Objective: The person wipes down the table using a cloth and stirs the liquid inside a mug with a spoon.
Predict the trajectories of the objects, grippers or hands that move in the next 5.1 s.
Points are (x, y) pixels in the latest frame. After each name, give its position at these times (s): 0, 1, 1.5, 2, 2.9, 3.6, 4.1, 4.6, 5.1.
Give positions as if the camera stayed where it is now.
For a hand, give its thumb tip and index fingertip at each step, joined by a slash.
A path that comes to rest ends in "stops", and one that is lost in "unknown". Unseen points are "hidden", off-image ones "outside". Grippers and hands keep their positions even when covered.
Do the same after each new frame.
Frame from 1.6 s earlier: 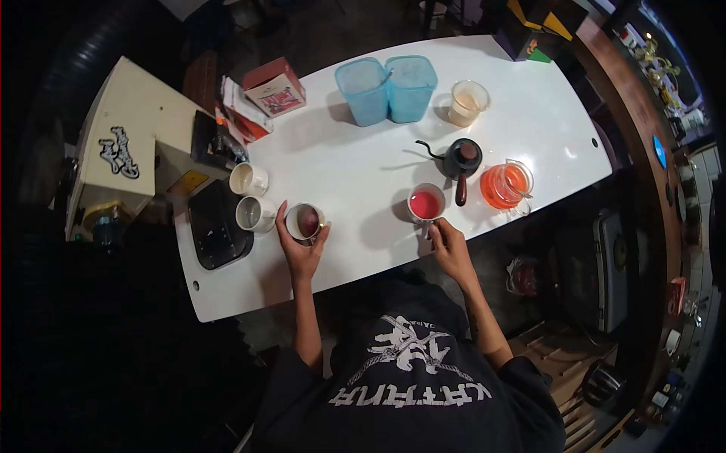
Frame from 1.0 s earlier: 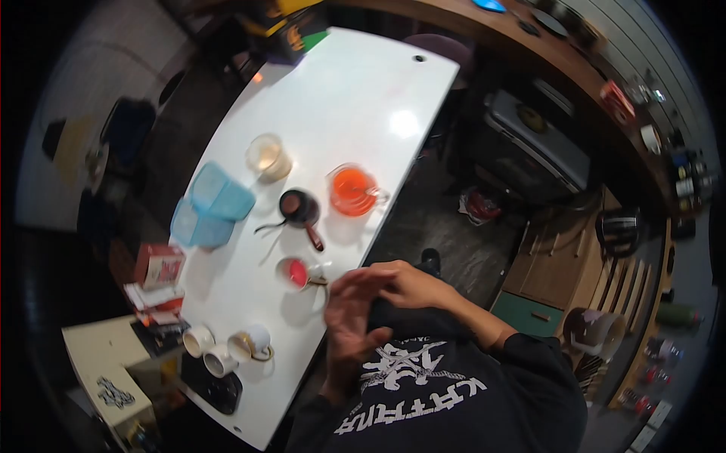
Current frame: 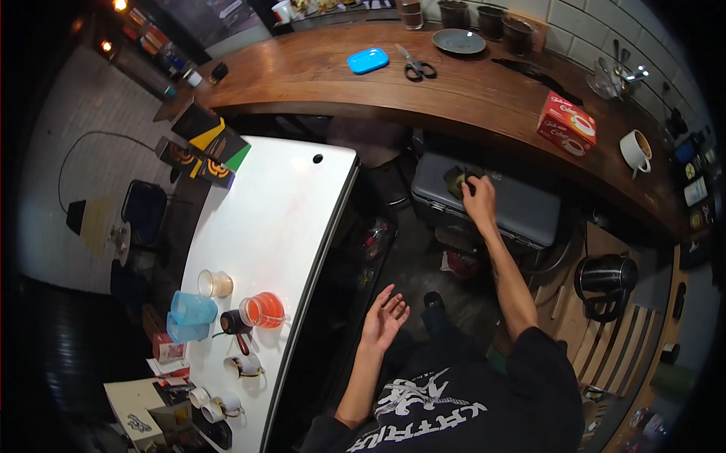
white and gold mug: (221, 408) (221, 408) (221, 408) (221, 408) (217, 411) (201, 429) (190, 445) stops
olive green cloth: (458, 181) (298, 449) (276, 452) (259, 440) (250, 425) (238, 414) (225, 434) (219, 421) (225, 421)
left hand: (382, 296)/(391, 286) outside outside outside/(237, 451) (226, 410)/(207, 412) (209, 425)/(195, 421) (200, 441)/(185, 438) (209, 435)/(193, 433) (211, 434)/(196, 431)
right hand: (465, 186)/(469, 179) (291, 443)/(300, 439) (287, 447)/(288, 441) (280, 430)/(269, 413) (245, 422)/(249, 418) (233, 402)/(233, 406) (223, 418)/(220, 431) (219, 416)/(216, 421) (223, 415)/(222, 417)

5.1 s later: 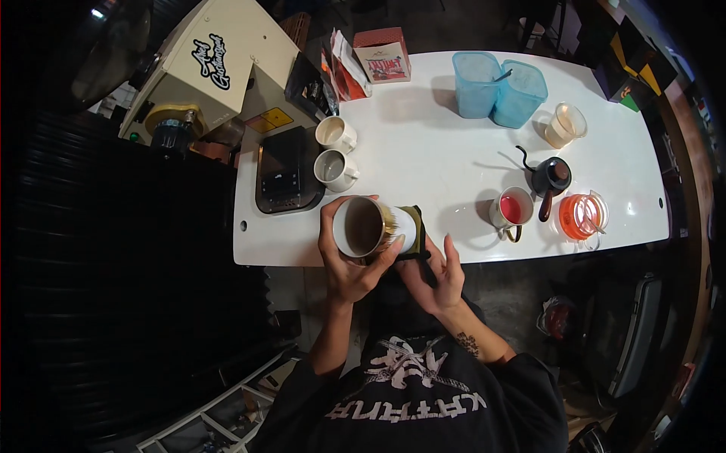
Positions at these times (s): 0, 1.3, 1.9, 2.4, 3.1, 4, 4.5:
white and gold mug: (371, 228) (309, 222) (257, 159) (261, 142) stops
white and gold mug with red drink: (512, 210) (512, 210) (512, 210) (512, 210) (512, 210) (511, 209) (527, 223)
olive green cloth: (414, 234) (365, 254) (373, 251) (385, 256) (352, 280) (393, 234) (402, 229)
left hand: (398, 242)/(359, 198) (326, 227)/(292, 203) (270, 159)/(251, 147) (273, 142)/(255, 131) (358, 278)/(377, 250) (358, 191)/(391, 202) (363, 211)/(387, 200)
right hand: (446, 237)/(406, 220) (384, 236)/(375, 245) (414, 239)/(403, 234) (435, 256)/(425, 246) (346, 278)/(361, 280) (504, 229)/(509, 233) (512, 234)/(514, 247)

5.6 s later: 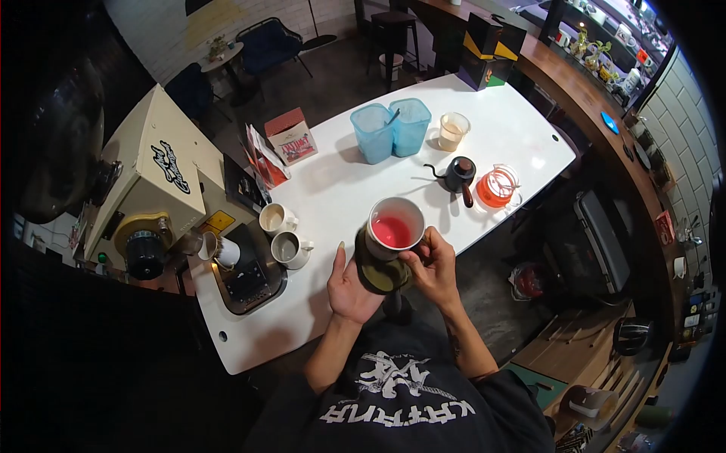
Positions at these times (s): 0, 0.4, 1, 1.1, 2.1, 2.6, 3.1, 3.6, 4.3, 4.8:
white and gold mug with red drink: (395, 229) (388, 232) (409, 232) (408, 239) (421, 272) (454, 264) (453, 258) (486, 308) (544, 431) outside
olive green cloth: (380, 267) (382, 275) (391, 267) (391, 271) (400, 301) (427, 296) (408, 284) (427, 307) (521, 387) (533, 421)
left hand: (340, 248)/(377, 231) (334, 241)/(391, 240) (339, 241)/(389, 231) (343, 251)/(385, 234) (365, 259)/(408, 255) (409, 252)/(436, 256) (404, 255)/(423, 259) (428, 291)/(441, 296) (534, 368)/(532, 378) (550, 405)/(541, 411)
right hand: (395, 251)/(411, 246) (394, 253)/(416, 256) (435, 244)/(424, 254) (432, 251)/(424, 261) (444, 279)/(442, 286) (474, 271)/(470, 280) (474, 262)/(470, 274) (500, 317)/(489, 327) (536, 442)/(527, 445) outside

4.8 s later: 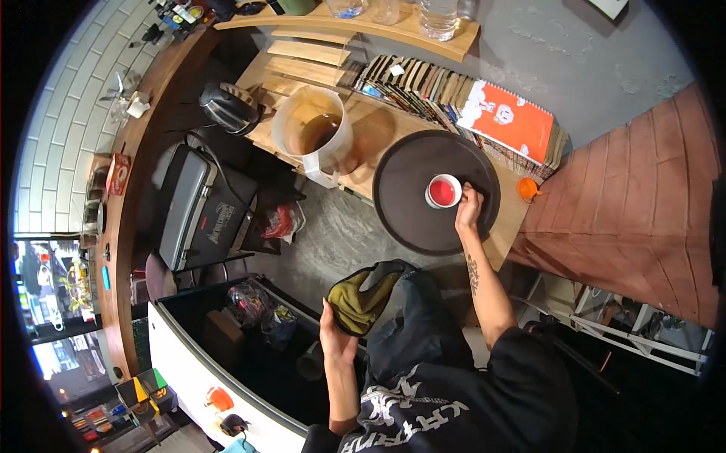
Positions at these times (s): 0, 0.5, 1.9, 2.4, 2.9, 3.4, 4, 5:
olive green cloth: (361, 298) (347, 285) outside outside outside outside outside outside
left hand: (323, 302)/(343, 289) (314, 292)/(334, 275) outside outside outside outside outside outside
right hand: (467, 187)/(466, 196) (467, 178)/(462, 184) outside outside outside outside outside outside

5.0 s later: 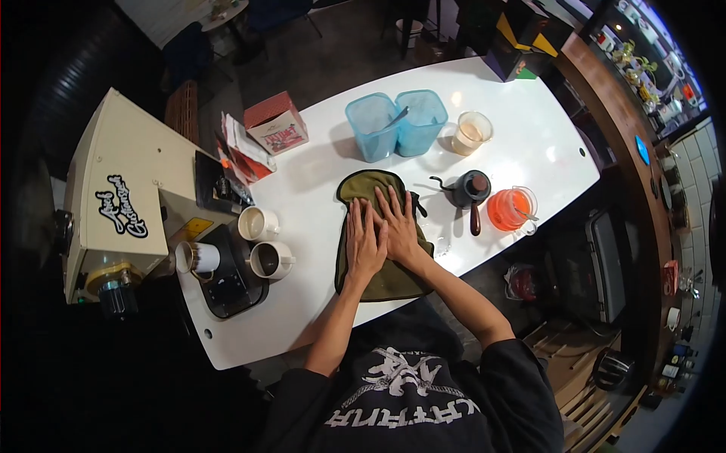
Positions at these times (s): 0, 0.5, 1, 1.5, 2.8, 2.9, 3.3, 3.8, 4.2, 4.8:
olive green cloth: (380, 236) (404, 236) (400, 237) (399, 238) (372, 251) (363, 245) (356, 241) (445, 243) (418, 253) (304, 299)
left hand: (385, 224)/(366, 201) (411, 226)/(405, 200) (408, 214)/(413, 194) (421, 258)/(414, 229) (333, 280)/(334, 262) (324, 283)/(324, 264) (334, 278)/(336, 261) (338, 278)/(344, 263) (315, 287)/(320, 271) (272, 324)/(274, 309)
right hand: (369, 231)/(364, 200) (410, 234)/(420, 209) (423, 240)/(430, 217) (429, 238)/(444, 217) (346, 286)/(358, 257) (337, 283)/(343, 256) (367, 279)/(354, 257) (452, 272)/(462, 243) (395, 292)/(410, 261) (298, 349)/(286, 317)

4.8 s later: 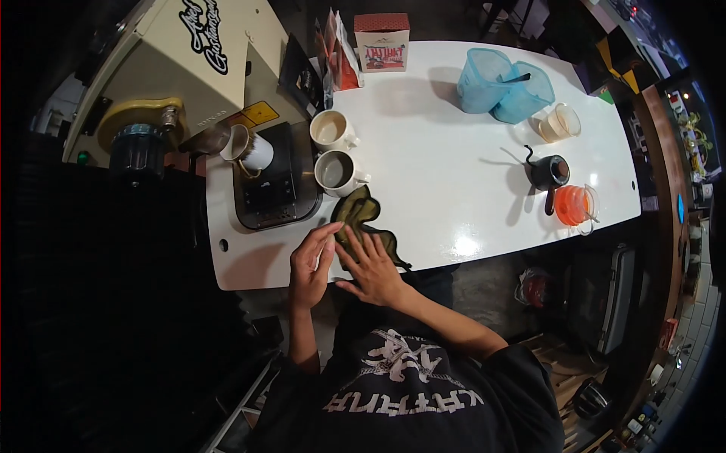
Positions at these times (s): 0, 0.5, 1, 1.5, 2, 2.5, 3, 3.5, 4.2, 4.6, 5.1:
olive green cloth: (365, 226) (432, 218) (530, 212) (514, 200) (471, 147) (394, 134) (384, 198) (365, 220) (413, 129) (392, 146) (326, 247)
left hand: (333, 243)/(339, 224) (400, 226)/(409, 212) (489, 231)/(492, 220) (469, 253)/(471, 240) (401, 265)/(404, 251) (352, 296)/(353, 281) (332, 305)/(334, 290) (322, 296)/(326, 282) (323, 285)/(328, 271) (305, 304)/(309, 289) (287, 318)/(289, 304)
right hand: (339, 282)/(337, 242) (428, 259)/(429, 230) (531, 240)/(536, 219) (498, 227)/(511, 200) (452, 161)/(467, 138) (373, 164)/(382, 132) (358, 234)/(363, 198) (342, 247)/(344, 215) (404, 158)/(413, 130) (382, 183)/(380, 154) (316, 285)/(317, 247)

